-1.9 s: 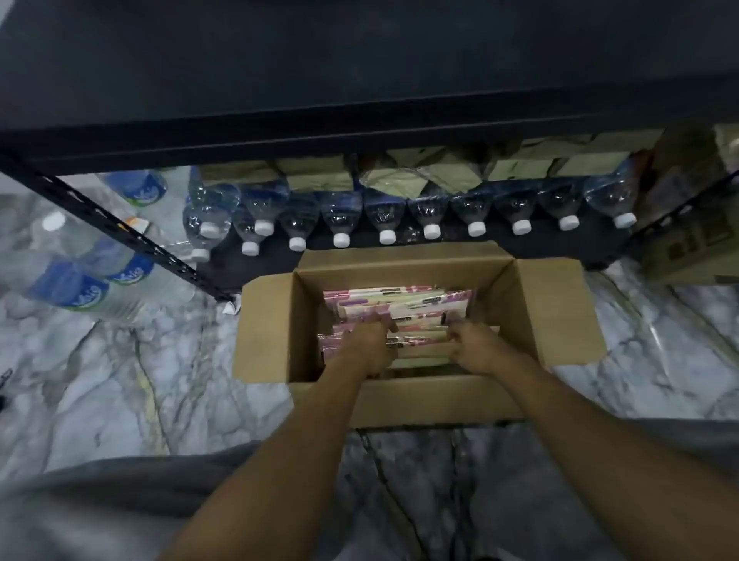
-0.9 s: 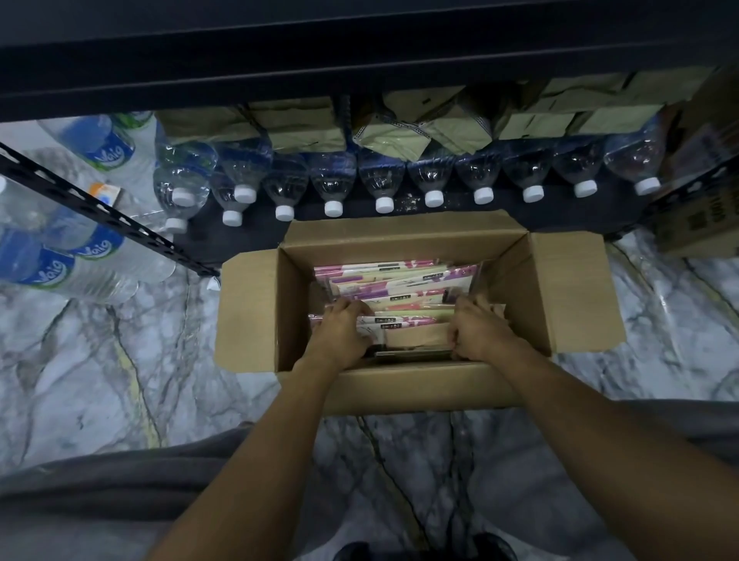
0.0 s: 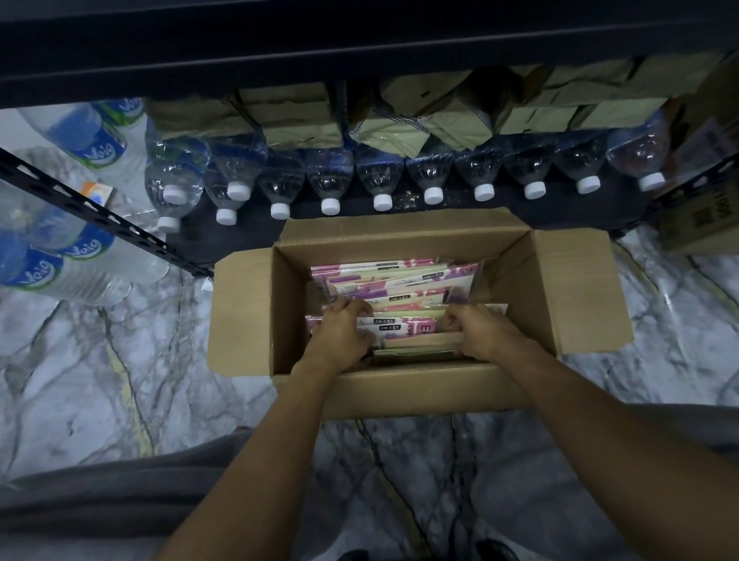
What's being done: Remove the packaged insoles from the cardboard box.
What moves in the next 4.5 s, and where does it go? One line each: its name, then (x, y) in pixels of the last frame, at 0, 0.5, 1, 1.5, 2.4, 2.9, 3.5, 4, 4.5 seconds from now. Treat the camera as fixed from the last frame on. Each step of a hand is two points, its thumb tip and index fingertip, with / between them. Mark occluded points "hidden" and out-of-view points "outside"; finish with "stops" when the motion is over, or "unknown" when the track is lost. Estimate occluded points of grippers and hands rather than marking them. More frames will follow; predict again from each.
yellow and grey insole packs: (416, 348) (416, 347) (436, 324) (455, 257) (452, 250) (445, 252) (421, 134) outside outside
pink and black insole packs: (383, 327) (384, 329) (362, 329) (379, 334) (379, 345) (388, 346) (229, 250) outside outside
left hand: (371, 336)/(371, 310) (372, 336)/(371, 310) (359, 301)/(363, 302) (340, 336)/(348, 309) (345, 352)/(351, 320) (357, 348)/(359, 334) (97, 332)/(78, 308) outside outside
right hand: (455, 354)/(444, 326) (456, 347)/(453, 343) (464, 316)/(459, 316) (493, 261)/(487, 248) (491, 253)/(489, 242) (482, 259)/(474, 247) (513, 147)/(499, 108) outside outside

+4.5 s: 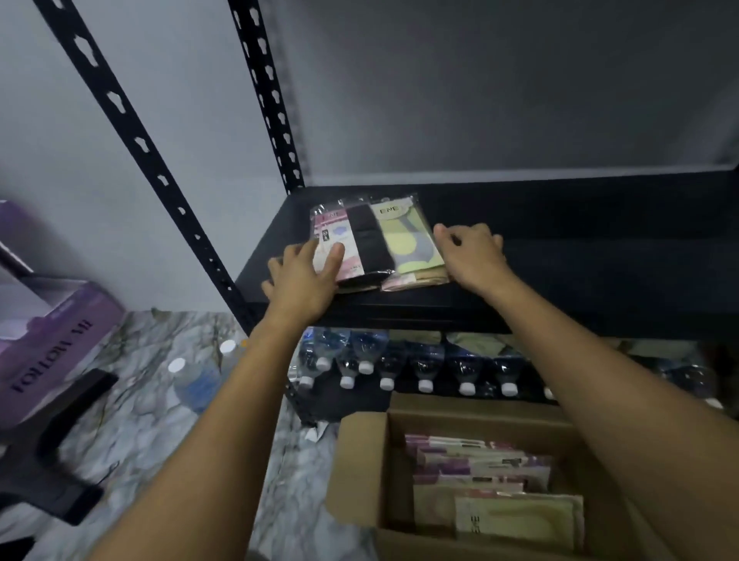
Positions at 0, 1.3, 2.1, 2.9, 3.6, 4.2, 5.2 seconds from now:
pink and black insole packs: (352, 243) (353, 276) stops
green and peach insole packs: (517, 520) (521, 524) (512, 530) (505, 534) (510, 538) (512, 535) (518, 450)
green and pink insole packs: (445, 500) (485, 497) (489, 504) (472, 497) (475, 511) (464, 505) (422, 427)
left hand: (339, 244)/(317, 237) (487, 518)/(484, 491) (471, 506)/(471, 476) (441, 498)/(442, 467) (440, 524)/(444, 502) (430, 509)/(421, 474) (402, 457)/(405, 440)
right hand: (439, 223)/(442, 236) (536, 505)/(534, 496) (548, 534)/(543, 515) (544, 539)/(535, 531) (553, 547)/(541, 536) (551, 543)/(542, 533) (558, 471)/(554, 466)

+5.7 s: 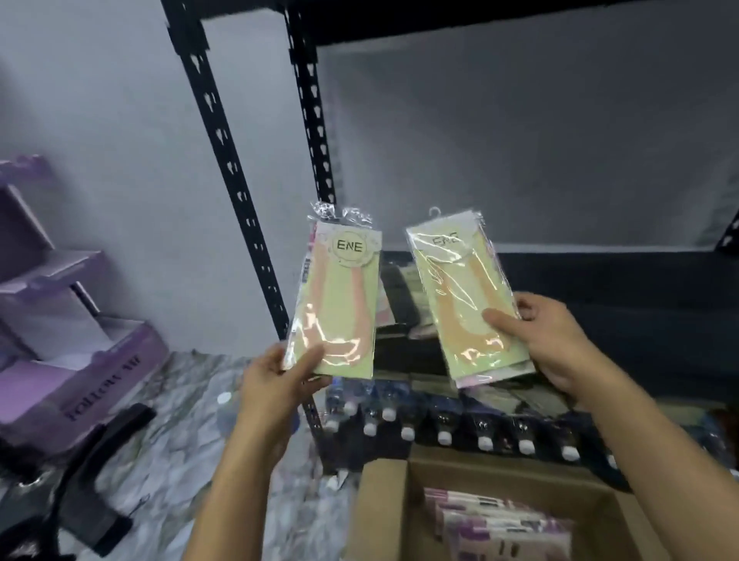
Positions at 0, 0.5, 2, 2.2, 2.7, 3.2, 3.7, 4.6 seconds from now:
green and peach insole packs: (466, 298) (429, 294) (430, 317) stops
green and pink insole packs: (337, 298) (375, 298) (343, 289) stops
pink and black insole packs: hidden hidden (505, 516) (501, 520) (503, 525) (507, 529) (520, 529) (508, 523)
purple and beige insole packs: (510, 546) hidden (518, 540) (513, 543) (509, 549) outside outside outside
left hand: (319, 353)/(317, 348) (367, 307)/(356, 329) (492, 551)/(484, 525) (486, 548)/(479, 520) (482, 544)/(474, 506) (481, 554)/(464, 505) (479, 522)/(475, 507) (489, 524)/(486, 513)
right hand: (483, 318)/(487, 308) (438, 293)/(452, 302) (556, 542)/(553, 531) (548, 544)/(544, 532) (545, 551)/(539, 524) outside/(536, 541) outside outside

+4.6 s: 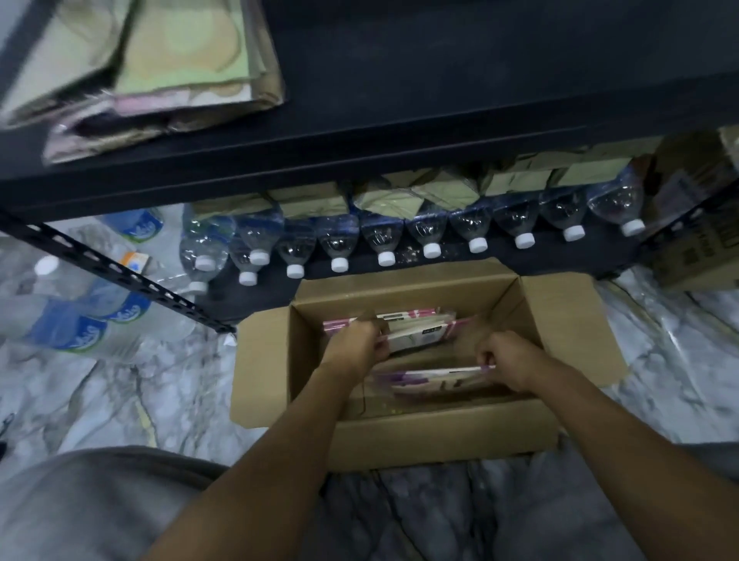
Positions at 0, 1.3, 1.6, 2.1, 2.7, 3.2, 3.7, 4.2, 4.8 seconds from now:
pink and black insole packs: (410, 335) (82, 8) (49, 3) (59, 26) stops
purple and beige insole packs: (433, 379) outside outside outside stops
pink and black insole pack: (381, 318) (381, 318) (381, 318) (381, 318) (381, 318) (381, 318) (382, 319) (383, 325) (394, 344)
purple and beige insole pack: hidden hidden hidden (392, 352) (392, 352) (398, 344) (396, 341) (403, 364) (404, 373)
left hand: (388, 345)/(386, 334) (47, 30)/outside outside (198, 254)/(145, 204) (367, 358)/(346, 327) (383, 364)/(374, 335) (366, 351)/(351, 321) (348, 352)/(339, 325) (351, 356)/(355, 339)
right hand: (485, 376)/(483, 374) outside/(203, 0) outside (301, 154)/(313, 131) (429, 340)/(431, 324) (430, 341)/(427, 325) (435, 343)/(442, 317) (456, 363)/(452, 364) (455, 366)/(449, 361)

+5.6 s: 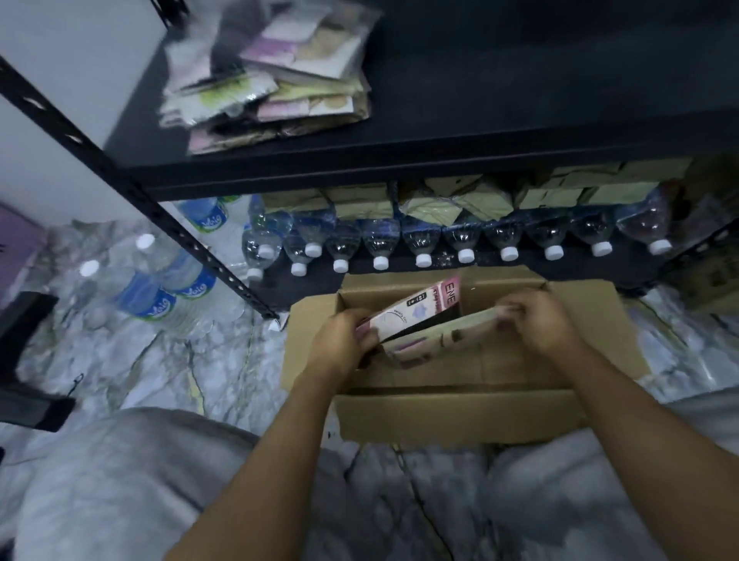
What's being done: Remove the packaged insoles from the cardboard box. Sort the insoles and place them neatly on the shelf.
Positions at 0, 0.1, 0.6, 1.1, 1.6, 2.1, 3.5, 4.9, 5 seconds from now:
pink and black insole pack: (410, 313) (394, 299) (198, 170) outside (194, 8) outside (199, 3) (676, 16) (706, 17)
purple and beige insole pack: (448, 338) (447, 329) (390, 223) outside (283, 13) (275, 5) stops
left hand: (375, 332)/(376, 325) (355, 324)/(359, 315) (120, 259)/(104, 235) outside/(48, 5) (160, 3)/(163, 25) (162, 53)/(121, 28) (182, 26)/(134, 1) (548, 7)/outside (572, 20)/outside
right hand: (507, 314)/(496, 310) (519, 306)/(505, 299) (531, 179)/(532, 161) outside (304, 15)/(345, 65) (351, 46)/(369, 55) (213, 7)/(233, 7) outside outside

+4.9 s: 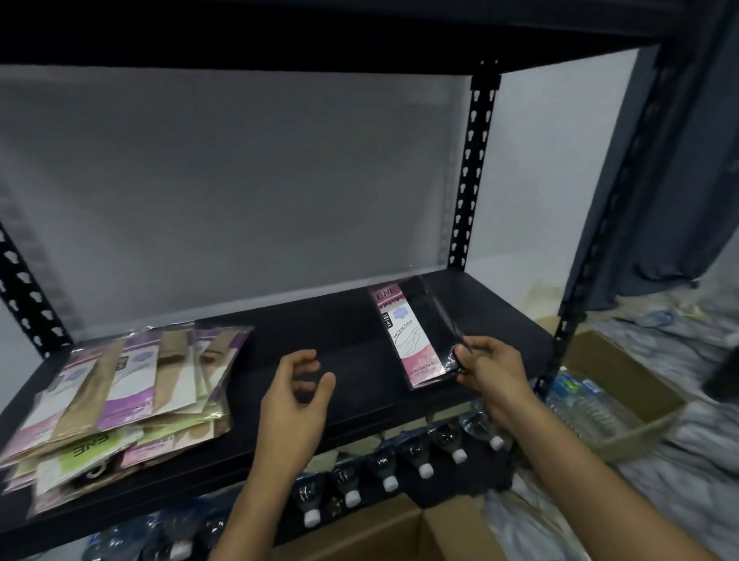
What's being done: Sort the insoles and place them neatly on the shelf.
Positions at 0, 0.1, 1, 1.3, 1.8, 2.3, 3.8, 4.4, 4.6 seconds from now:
pink and black insole pack: (418, 331) (434, 326) (464, 315) stops
purple and beige insole pack: (150, 377) (150, 377) (150, 377) (150, 377) (150, 377) (153, 377) (318, 309) (393, 320) (400, 332)
pink and beige insole pack: (67, 399) (67, 399) (67, 399) (67, 399) (67, 399) (72, 395) (216, 329) (311, 333) (326, 343)
left hand: (330, 375)/(321, 356) (346, 376)/(337, 358) (315, 382)/(310, 368) (218, 384)/(216, 374) outside (44, 434)/(5, 437) (203, 401)/(190, 387) (297, 375)/(290, 367) (316, 374)/(309, 370)
right hand: (457, 350)/(459, 344) (474, 341)/(477, 337) (443, 340)/(447, 338) (325, 358)/(327, 357) (164, 378)/(183, 381) (167, 396)/(196, 395) (357, 339)/(358, 334) (428, 334)/(432, 327) (434, 337)/(436, 335)

